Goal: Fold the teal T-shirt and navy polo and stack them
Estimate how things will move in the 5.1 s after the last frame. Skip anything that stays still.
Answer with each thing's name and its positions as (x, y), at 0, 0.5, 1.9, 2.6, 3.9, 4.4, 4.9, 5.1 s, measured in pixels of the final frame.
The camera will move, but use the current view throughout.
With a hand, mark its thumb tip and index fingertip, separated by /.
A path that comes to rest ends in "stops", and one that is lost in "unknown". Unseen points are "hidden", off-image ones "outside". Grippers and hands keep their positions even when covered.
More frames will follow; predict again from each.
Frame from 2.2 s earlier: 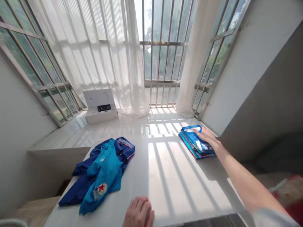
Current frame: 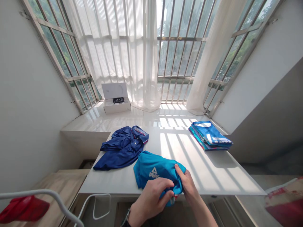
teal T-shirt: (157, 172) (184, 184) (171, 174) (166, 172) (157, 184) (149, 172) (165, 171) (164, 173)
left hand: (172, 193)/(176, 189) (186, 179)/(185, 178) (151, 165)/(148, 167) (132, 156)/(128, 152) (148, 154)/(148, 153) (139, 152)/(138, 146) (145, 151)/(144, 149) (137, 149)/(136, 146)
right hand: (174, 164)/(171, 170) (200, 157)/(191, 155) (190, 176)/(193, 172) (193, 153)/(193, 152) (161, 172)/(159, 154) (175, 136)/(177, 136) (196, 127)/(197, 127) (192, 134)/(199, 145)

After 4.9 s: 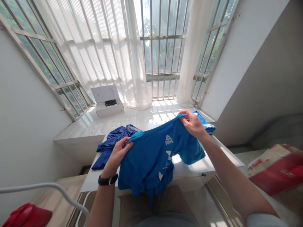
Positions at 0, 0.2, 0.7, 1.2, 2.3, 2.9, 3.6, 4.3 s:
teal T-shirt: (154, 156) (153, 159) (159, 168) (182, 153) (157, 151) (159, 143) (158, 138) (158, 151)
left hand: (135, 143)/(135, 142) (127, 141)/(128, 140) (129, 156)/(129, 158) (101, 132)/(104, 131) (156, 144)/(153, 138) (154, 142)/(156, 139) (152, 139)/(154, 139) (135, 137)/(132, 131)
right hand: (176, 115)/(179, 116) (174, 122)/(183, 132) (193, 153)/(195, 153) (232, 98)/(215, 96) (163, 142)/(164, 135) (167, 137)/(167, 132) (168, 140)/(166, 137) (168, 137)/(167, 134)

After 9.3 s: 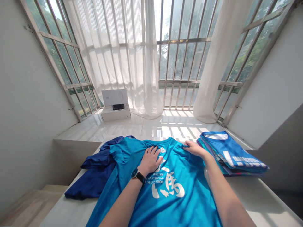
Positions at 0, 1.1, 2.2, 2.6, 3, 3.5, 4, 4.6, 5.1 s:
teal T-shirt: (159, 183) (153, 184) (153, 191) (155, 194) (159, 192) (160, 187) (157, 181) (160, 183) (161, 183)
right hand: (184, 148)/(187, 148) (167, 148)/(170, 148) (170, 149)/(170, 147) (169, 150)/(170, 147) (173, 150)/(180, 146) (170, 148)/(169, 142) (163, 154)/(161, 151) (164, 153)/(162, 148) (175, 149)/(177, 144)

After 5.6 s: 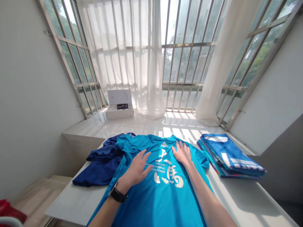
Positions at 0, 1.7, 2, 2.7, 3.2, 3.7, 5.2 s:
teal T-shirt: (159, 180) (162, 196) (162, 196) (161, 195) (160, 183) (157, 182) (152, 192)
left hand: (151, 167)/(150, 154) (140, 204)/(142, 185) (143, 205)/(145, 186) (158, 190)/(158, 174) (188, 166)/(186, 155) (188, 167)/(186, 155) (185, 170)/(186, 170)
right hand: (173, 147)/(178, 142) (201, 225)/(203, 202) (207, 219)/(207, 206) (210, 173)/(212, 175) (210, 174)/(212, 177) unknown

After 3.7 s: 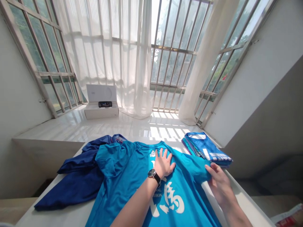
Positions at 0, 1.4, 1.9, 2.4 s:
teal T-shirt: (149, 186) (148, 199) (148, 196) (144, 200)
left hand: (176, 164)/(174, 153) (175, 168)/(175, 168) (162, 150)/(163, 149) (165, 158)/(169, 157)

